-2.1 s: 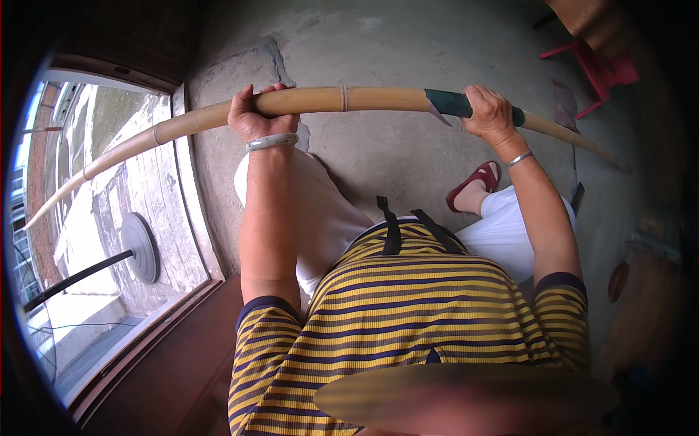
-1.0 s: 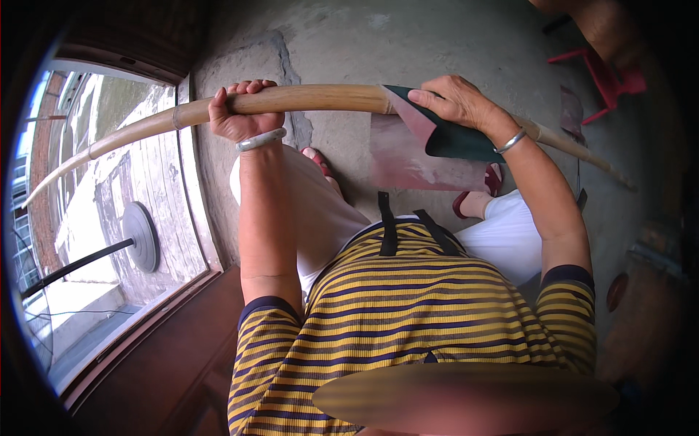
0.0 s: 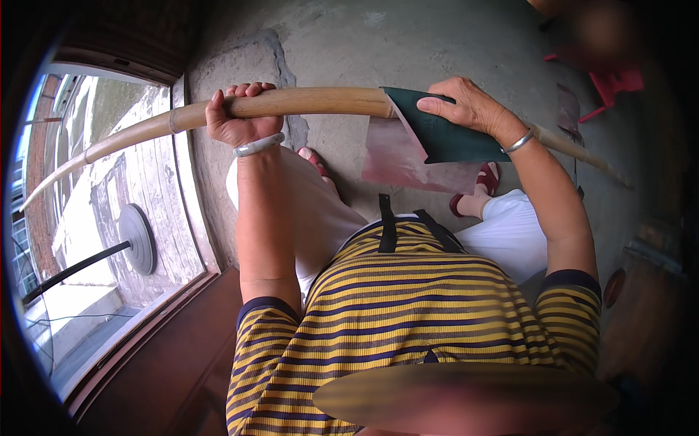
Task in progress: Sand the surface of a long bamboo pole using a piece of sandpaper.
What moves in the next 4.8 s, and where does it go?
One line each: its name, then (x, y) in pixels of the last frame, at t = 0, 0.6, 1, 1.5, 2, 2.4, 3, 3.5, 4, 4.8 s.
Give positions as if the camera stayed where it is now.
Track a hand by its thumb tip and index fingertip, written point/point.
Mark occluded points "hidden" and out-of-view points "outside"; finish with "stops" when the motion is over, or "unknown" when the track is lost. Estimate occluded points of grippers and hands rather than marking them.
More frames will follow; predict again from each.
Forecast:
long bamboo pole: (358, 101) (364, 104) (359, 107) (353, 104) (349, 106) (338, 107) (346, 106) (340, 110) (339, 108) (365, 108)
green-backed sandpaper sheet: (431, 137) (468, 144) (460, 139) (475, 143) (441, 146) (400, 140) (417, 137) (364, 130) (364, 134) (462, 141)
left hand: (219, 95)/(232, 94) (208, 103)/(221, 98) (223, 85)/(241, 92) (231, 86)/(241, 91) stops
right hand: (425, 102)/(449, 104) (469, 124)/(485, 121) (459, 131)/(476, 115) (481, 132)/(494, 118) (441, 116)/(458, 117) (390, 105)/(414, 109) (417, 115)/(438, 113) (362, 92)/(375, 101) (359, 85)/(375, 100) (476, 116)/(479, 117)

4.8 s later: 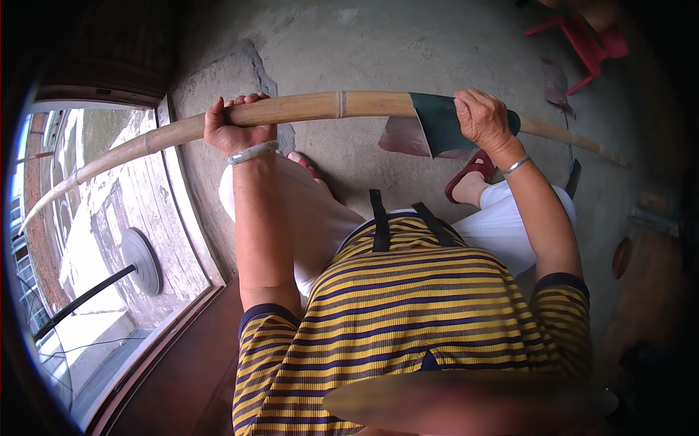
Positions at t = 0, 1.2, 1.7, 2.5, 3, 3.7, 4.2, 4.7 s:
long bamboo pole: (341, 105) (360, 80) (368, 76) (366, 80) (363, 81) (354, 83) stops
green-backed sandpaper sheet: (446, 124) (425, 90) (488, 84) (483, 87) (494, 88) (500, 85) (496, 93) (486, 94)
left hand: (218, 101)/(228, 106) (220, 107)/(227, 109) (220, 105)/(228, 105) (207, 114)/(218, 115) (207, 114)/(217, 113) (198, 119)/(209, 119) stops
right hand: (456, 97)/(461, 97) (416, 61)/(424, 65) (490, 52)/(486, 57) (488, 56)/(485, 63) (501, 57)/(496, 63) (502, 65)/(499, 59) (488, 77)/(486, 64) (473, 75)/(472, 60)

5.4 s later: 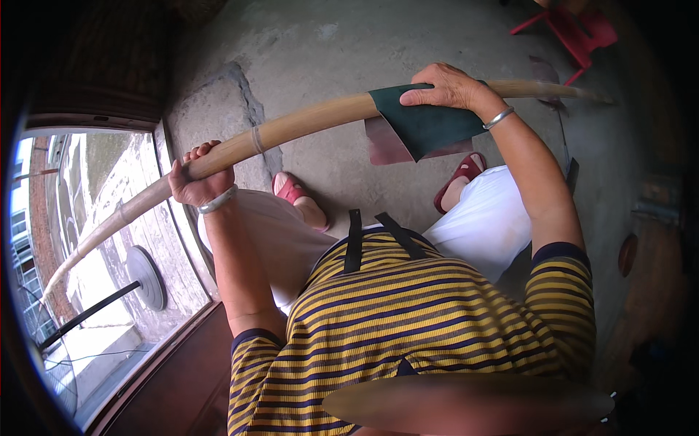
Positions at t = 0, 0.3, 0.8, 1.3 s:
green-backed sandpaper sheet: (424, 123) (440, 119) (415, 126) (429, 125)
right hand: (405, 101)/(435, 95) (423, 94)/(444, 95) (400, 100)/(422, 95) (415, 98)/(439, 95)

